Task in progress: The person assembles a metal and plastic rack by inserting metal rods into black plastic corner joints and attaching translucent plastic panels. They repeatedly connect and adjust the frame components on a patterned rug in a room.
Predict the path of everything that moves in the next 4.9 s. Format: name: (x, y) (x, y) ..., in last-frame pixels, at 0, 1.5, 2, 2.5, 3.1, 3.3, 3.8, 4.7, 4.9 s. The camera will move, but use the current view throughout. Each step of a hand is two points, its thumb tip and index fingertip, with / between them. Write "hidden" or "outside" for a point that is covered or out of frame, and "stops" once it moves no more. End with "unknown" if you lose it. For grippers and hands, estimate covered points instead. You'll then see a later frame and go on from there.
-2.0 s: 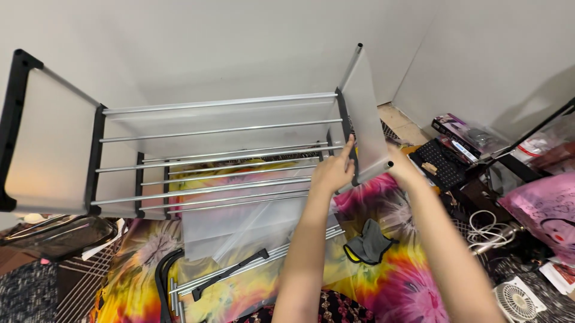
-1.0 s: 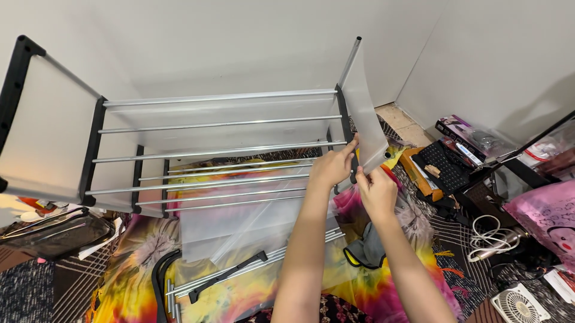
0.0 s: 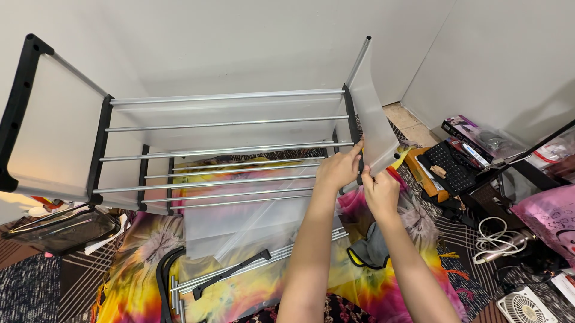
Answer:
metal and plastic rack: (226, 145) (237, 163) (224, 170) (226, 173) (229, 172) (230, 171) (230, 169) (228, 158) (228, 155)
translucent plastic side panel: (372, 114) (385, 141) (386, 156) (385, 158) (385, 163) (384, 162) (382, 152) (372, 127) (373, 125)
left hand: (358, 156)/(365, 137) (350, 151)/(349, 142) (399, 77)/(374, 81) (379, 82)/(375, 97) (385, 87)/(387, 85) (386, 85)/(388, 84) (400, 102)/(385, 99) (335, 158)/(323, 150) (339, 159)/(329, 152)
right hand: (365, 167)/(368, 173) (363, 86)/(352, 92) (352, 103)/(347, 105) (351, 115)/(348, 118) (352, 118)/(349, 122) (352, 118)/(349, 122) (350, 117)/(347, 122) (392, 164)/(383, 162) (385, 182)/(390, 172)

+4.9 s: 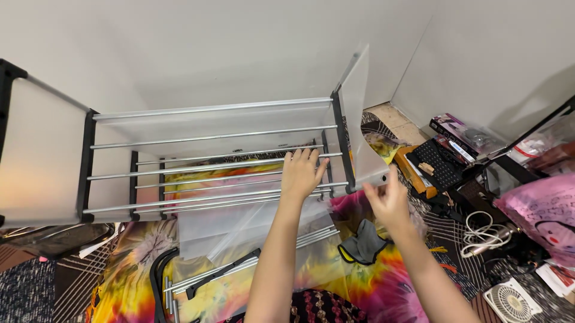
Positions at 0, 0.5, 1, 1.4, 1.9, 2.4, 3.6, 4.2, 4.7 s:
metal and plastic rack: (216, 159) (219, 160) (217, 160) (221, 159) (220, 158) (221, 155) (218, 130) (218, 127) (216, 139)
translucent plastic side panel: (358, 126) (366, 117) (370, 119) (373, 114) (378, 109) (421, 87) (380, 175) (355, 203) (350, 205)
left hand: (326, 160)/(317, 153) (328, 156)/(318, 151) (330, 157)/(320, 149) (330, 157)/(319, 150) (330, 155)/(319, 149) (330, 152)/(321, 145) (314, 135)/(305, 139) (314, 134)/(304, 140) (317, 145)/(305, 151)
right hand: (371, 181)/(376, 171) (386, 156)/(390, 159) (385, 156)/(387, 160) (425, 120)/(406, 132) (361, 34)/(372, 54) outside/(435, 12) (406, 203)/(411, 194) (381, 209)/(398, 202) (374, 181)/(370, 170)

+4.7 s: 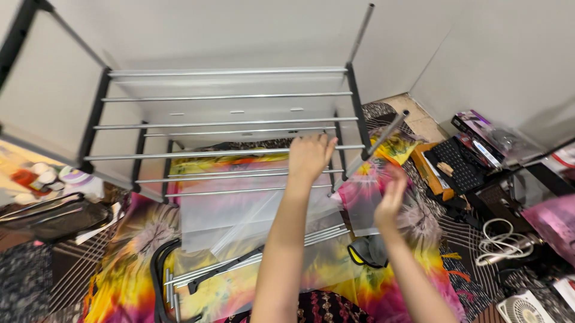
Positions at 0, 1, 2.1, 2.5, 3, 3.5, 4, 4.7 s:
metal and plastic rack: (229, 126) (259, 137) (291, 117) (290, 133) (300, 147) (302, 166) (315, 160) (317, 156)
black plastic connector bar: (11, 49) (11, 49) (83, 103) (107, 129) (180, 147) (179, 228) (190, 225) (199, 206)
left hand: (336, 140)/(323, 145) (248, 145)/(225, 131) (177, 179)/(166, 165) (208, 184)/(186, 162) (242, 223)/(201, 187) (127, 108)/(160, 94) (183, 70)/(209, 101) (181, 56)/(218, 84)
right hand: (394, 182)/(390, 171) (409, 95)/(403, 111) (455, 74)/(452, 76) (317, 116)/(317, 114) (155, 74)/(191, 52) (171, 111)/(190, 91) (183, 105)/(203, 85) (176, 83)/(217, 95)

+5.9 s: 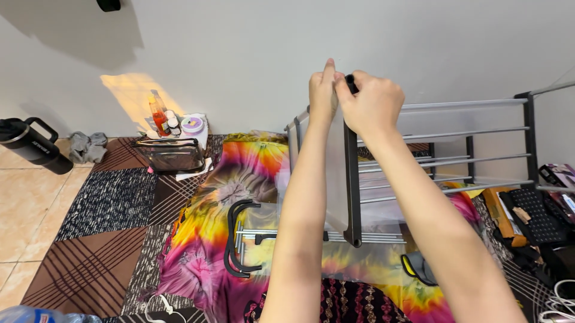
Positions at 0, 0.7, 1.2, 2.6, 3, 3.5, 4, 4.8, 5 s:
metal and plastic rack: (424, 157) (417, 155) (413, 155) (410, 143) (414, 148) (411, 148) (403, 155) (406, 169) (417, 166)
black plastic connector bar: (351, 161) (347, 148) (335, 139) (325, 116) (327, 124) (321, 124) (308, 137) (312, 167) (336, 166)
left hand: (328, 59)/(343, 82) (308, 136)/(311, 135) (313, 121)/(309, 131) (309, 110)/(306, 122) (310, 114)/(305, 126) (308, 113)/(304, 124) (294, 112)/(291, 120) (323, 129)/(310, 141) (347, 128)/(336, 143)
right hand: (337, 74)/(354, 94) (346, 88)/(349, 98) (336, 193)/(329, 191) (320, 154)/(320, 171) (319, 165)/(319, 183) (323, 165)/(322, 180) (321, 174)/(328, 189) (319, 190)/(331, 204) (337, 195)/(346, 203)

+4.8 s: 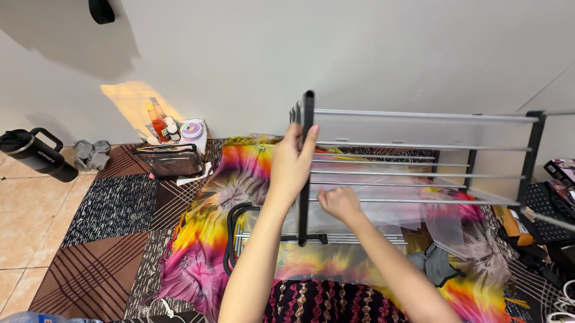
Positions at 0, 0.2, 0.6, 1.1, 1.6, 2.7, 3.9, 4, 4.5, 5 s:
metal and plastic rack: (404, 166) (415, 163) (434, 161) (444, 170) (433, 175) (423, 151) (419, 133) (421, 130) (409, 123) (410, 127)
black plastic connector bar: (306, 169) (331, 167) (392, 182) (440, 207) (431, 217) (414, 150) (389, 95) (381, 95) (341, 155) (333, 193)
left hand: (315, 130)/(304, 142) (341, 128)/(330, 144) (398, 143)/(388, 160) (443, 168)/(436, 176) (406, 104)/(407, 129) (362, 65)/(371, 82) (372, 175)/(378, 127) (367, 175)/(378, 129) (366, 155)/(367, 117) (379, 133)/(358, 103)
right hand: (319, 190)/(331, 204) (337, 194)/(346, 202) (382, 192)/(378, 189) (449, 131)/(445, 130) (412, 137)/(433, 135) (409, 181)/(408, 175) (386, 148)/(401, 148) (378, 151)/(393, 150) (368, 165)/(363, 143) (397, 137)/(408, 118)

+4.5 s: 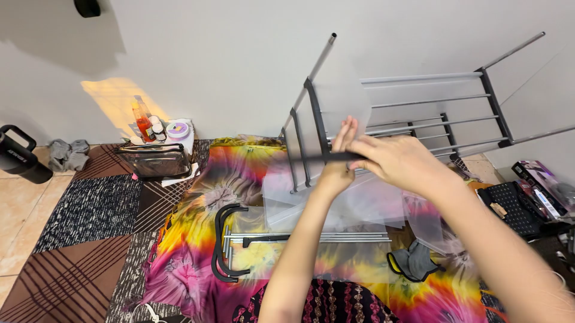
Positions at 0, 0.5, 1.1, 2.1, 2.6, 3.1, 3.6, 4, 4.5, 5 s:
metal and plastic rack: (395, 126) (395, 129) (398, 127) (394, 124) (399, 125) (401, 130) (399, 129) (397, 132) (389, 133) (384, 130)
black plastic connector bar: (331, 157) (323, 195) (378, 127) (362, 62) (311, 80) (294, 90) (280, 138) (322, 158) (323, 136) (369, 166)
left hand: (354, 157)/(355, 120) (366, 135)/(346, 105) (350, 148)/(352, 103) (350, 153)/(351, 106) (358, 153)/(353, 114) (260, 104)/(216, 78) (256, 134)/(234, 150) (304, 184)/(283, 167) (300, 159)/(281, 156) (336, 207)/(319, 203)
right hand: (357, 166)/(351, 145) (385, 139)/(394, 121) (398, 140)/(380, 118) (356, 88)/(370, 80) (341, 115)/(341, 95) (335, 118)/(326, 99) (331, 134)/(317, 120) (356, 132)/(354, 104) (350, 119)/(348, 111) (346, 120)/(355, 117)

